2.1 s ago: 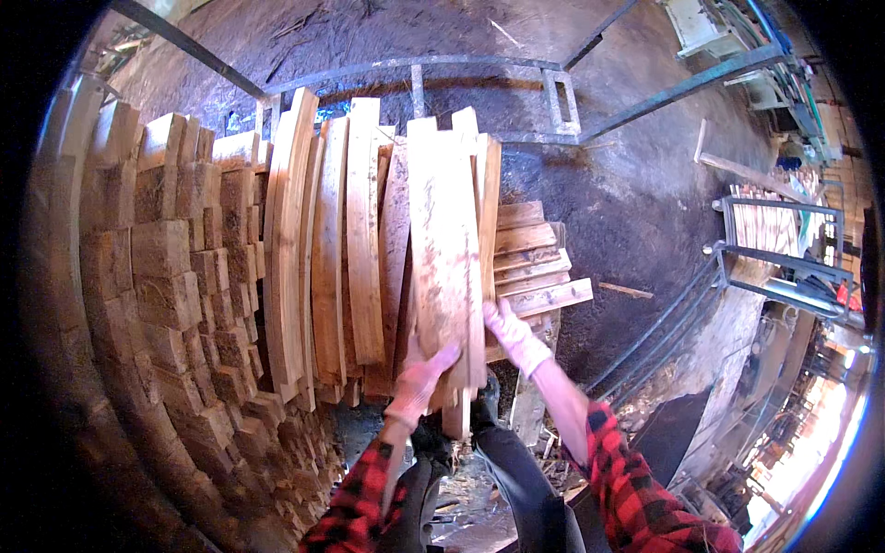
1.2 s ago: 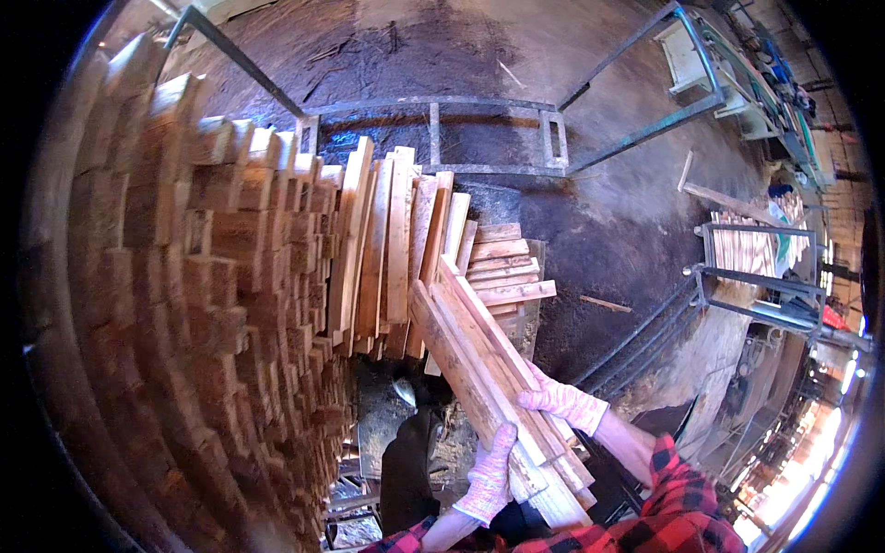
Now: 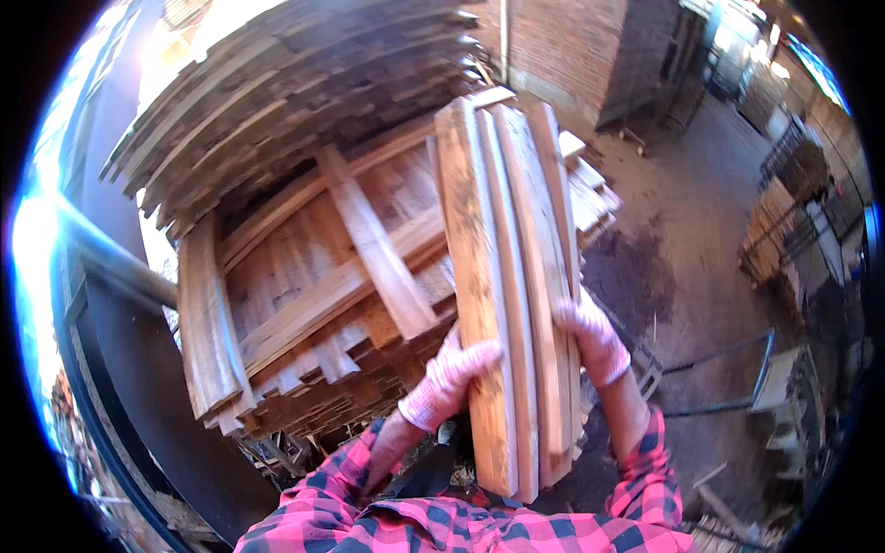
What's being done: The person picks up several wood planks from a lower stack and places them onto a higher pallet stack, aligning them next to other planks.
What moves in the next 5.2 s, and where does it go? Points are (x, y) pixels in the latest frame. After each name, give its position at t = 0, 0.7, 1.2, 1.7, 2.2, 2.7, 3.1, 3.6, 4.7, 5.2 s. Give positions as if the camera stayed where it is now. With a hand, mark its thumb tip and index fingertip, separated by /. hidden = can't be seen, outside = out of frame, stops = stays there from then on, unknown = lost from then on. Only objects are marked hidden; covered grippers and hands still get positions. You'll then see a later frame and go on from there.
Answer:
bundle of wood planks: (509, 290) (219, 317) (192, 344) (193, 338) (214, 318) (207, 348) (211, 347) (221, 345) (258, 299) (258, 299)
flat wood plank: (376, 242) (376, 242) (364, 233) (245, 301) (235, 305) (223, 309) stops
few wood planks: hidden (433, 190) (389, 202) stops
left hand: (502, 346)/(510, 310) (188, 307)/(237, 295) (163, 344)/(197, 328) (173, 327)/(200, 318) (217, 318)/(224, 299) (204, 324)/(213, 320) (203, 327)/(222, 324) (187, 311)/(211, 305) (189, 307)/(202, 316) (189, 307)/(202, 311)
right hand: (565, 309)/(543, 278) (406, 169)/(423, 130) (347, 225)/(353, 191) (216, 277)/(235, 264) (195, 302)/(216, 269) (275, 273)/(287, 225) (259, 275)/(284, 236) (184, 311)/(217, 264) (331, 201)/(338, 175) (335, 192)/(339, 172)

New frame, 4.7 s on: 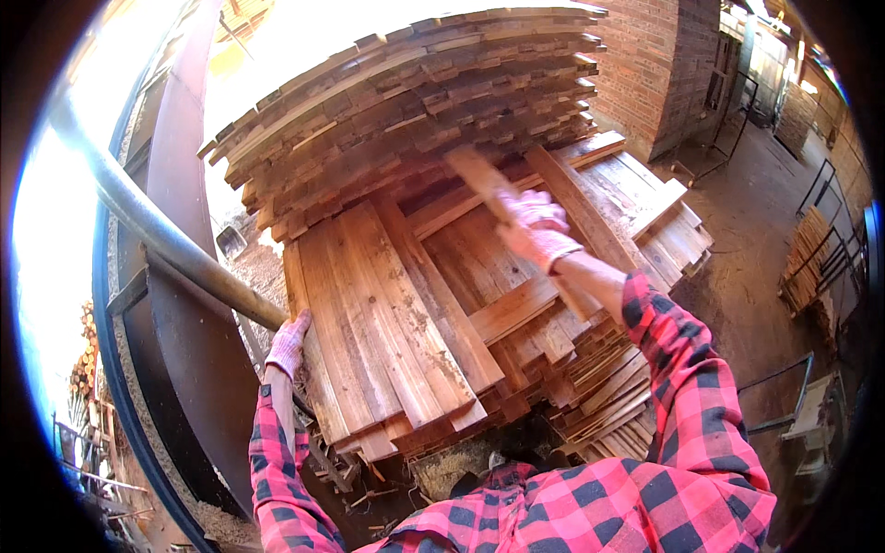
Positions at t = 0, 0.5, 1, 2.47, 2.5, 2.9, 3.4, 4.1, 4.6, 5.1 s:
few wood planks: (588, 214) (588, 214) (626, 227) (486, 282) stops
left hand: (310, 305)/(318, 316) (313, 305)/(322, 311) (314, 303)/(323, 308) (442, 377)/(408, 309) (459, 403)/(438, 333) (510, 427)/(494, 379) (595, 418)/(580, 410) (593, 422)/(576, 420) (587, 415)/(581, 413) (598, 428)/(595, 415)
right hand: (518, 218)/(520, 194) (510, 209)/(513, 191) (600, 224)/(605, 193) (508, 239)/(520, 210) (531, 246)/(539, 211) (686, 384)/(694, 382) (605, 457)/(605, 461) (610, 437)/(600, 439) (612, 424)/(600, 421) (618, 422)/(616, 419)

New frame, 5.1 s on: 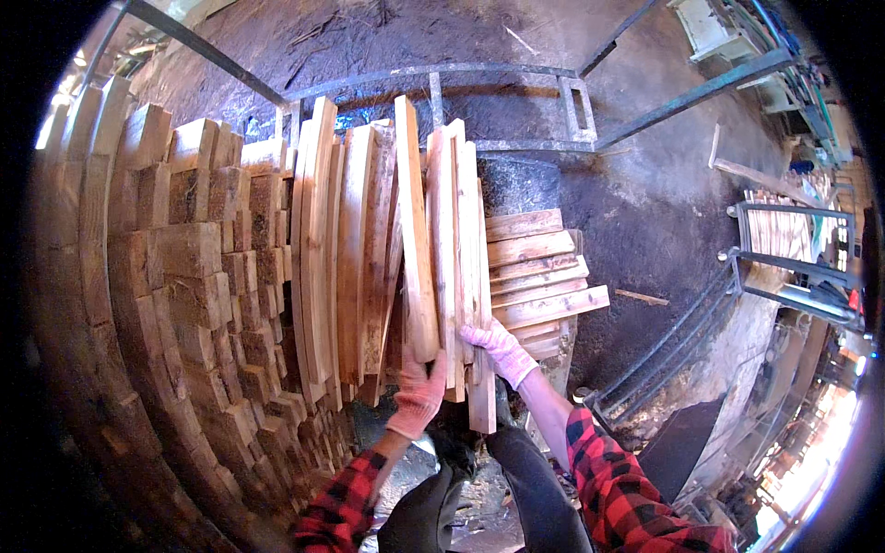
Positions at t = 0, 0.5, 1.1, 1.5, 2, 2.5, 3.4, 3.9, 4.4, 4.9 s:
bundle of wood planks: (449, 263) (463, 252) (552, 417) (523, 418) (521, 527) hidden hidden hidden hidden hidden
left hand: (445, 361)/(420, 341) (452, 300)/(436, 289) (496, 453)/(512, 469) (495, 374)/(507, 388) (482, 502)/(486, 457) unknown
right hand: (462, 328)/(457, 310) (459, 335)/(459, 312) (515, 433)/(522, 410) (509, 368)/(496, 372) (519, 511)/(527, 421) unknown

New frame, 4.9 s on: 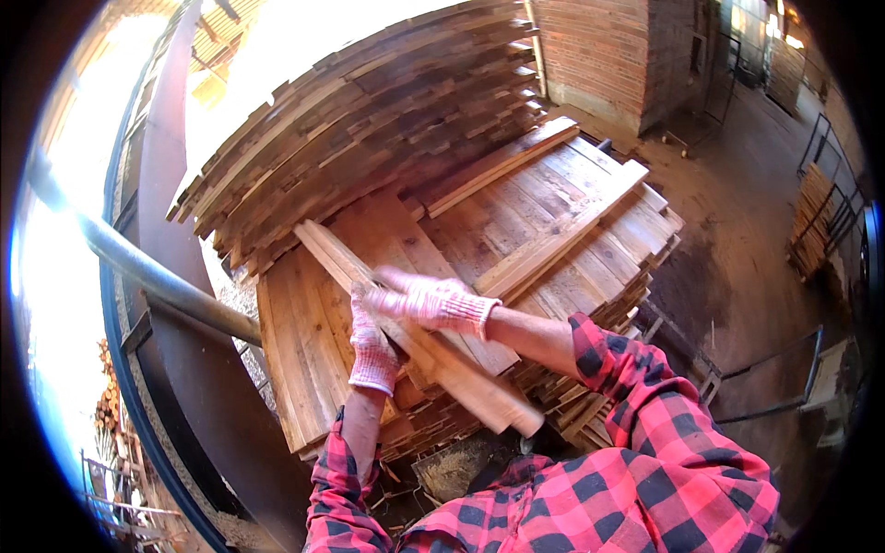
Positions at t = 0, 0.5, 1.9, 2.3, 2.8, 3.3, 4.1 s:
bundle of wood planks: (412, 329) (486, 267) hidden hidden hidden hidden hidden
bundle of wood planks: hidden hidden (592, 358) (603, 363) (608, 373) (612, 386) (612, 432)
left hand: (354, 283)/(390, 272) (452, 300)/(416, 271) (525, 402)/(518, 390) (575, 436)/(572, 422) (589, 383)/(571, 376) (585, 391)/(584, 400) (617, 420)/(605, 429)
right hand: (382, 305)/(401, 259) (461, 231)/(462, 221) (588, 378)/(604, 387) (587, 379)/(606, 389) (591, 396)/(590, 395) (594, 407)/(605, 408) (626, 430)/(611, 434)

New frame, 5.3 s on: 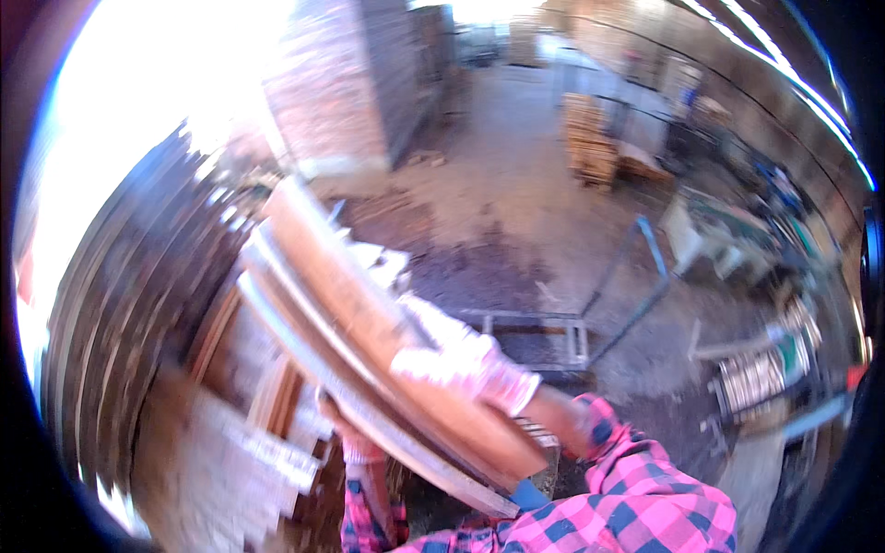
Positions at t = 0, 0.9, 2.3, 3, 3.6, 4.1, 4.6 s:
bundle of wood planks: (380, 359) (246, 488) (249, 488) (257, 488) (247, 481) (250, 418) (252, 444)
single wood plank: hidden (261, 330) (253, 359) (241, 387) (233, 365) stops
left hand: (316, 397)/(332, 363) (190, 513)/(196, 484) (178, 487)/(194, 448) (179, 485)/(194, 448) (177, 479)/(198, 446) (168, 409)/(198, 393) (181, 418)/(206, 398)
right hand: (399, 362)/(401, 306) (260, 341)/(251, 311) (243, 362)/(238, 324) (215, 376)/(223, 361) (234, 347)/(239, 350) (209, 429)/(206, 375) (238, 342)/(237, 326)

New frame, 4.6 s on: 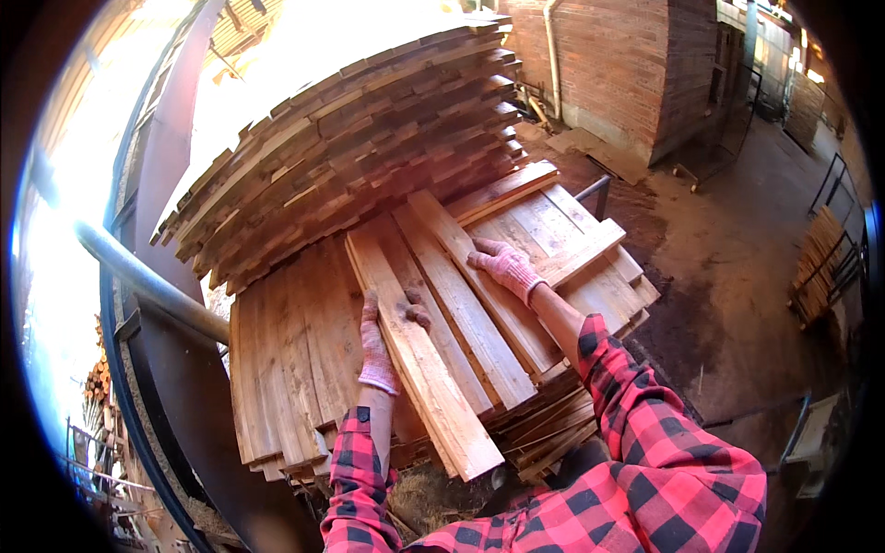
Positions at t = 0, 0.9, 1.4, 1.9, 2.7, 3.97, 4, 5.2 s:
bundle of wood planks: (418, 353) (512, 268) (502, 290) stops
bundle of wood planks: hidden hidden hidden (569, 423) (569, 423) (578, 429) (576, 434) (627, 437)
left hand: (368, 291)/(407, 289) (533, 373)/(480, 308) (504, 411)/(464, 347) (464, 440)/(464, 411) (531, 424)/(521, 405) (547, 461)/(536, 443) (546, 465)/(535, 448) (597, 466)/(589, 438)
right hand: (471, 259)/(476, 241) (495, 265)/(511, 227) (517, 264)/(525, 235) (598, 347)/(616, 323) (564, 460)/(575, 464) (554, 457)/(549, 456) (553, 461)/(549, 460) (602, 461)/(629, 459)

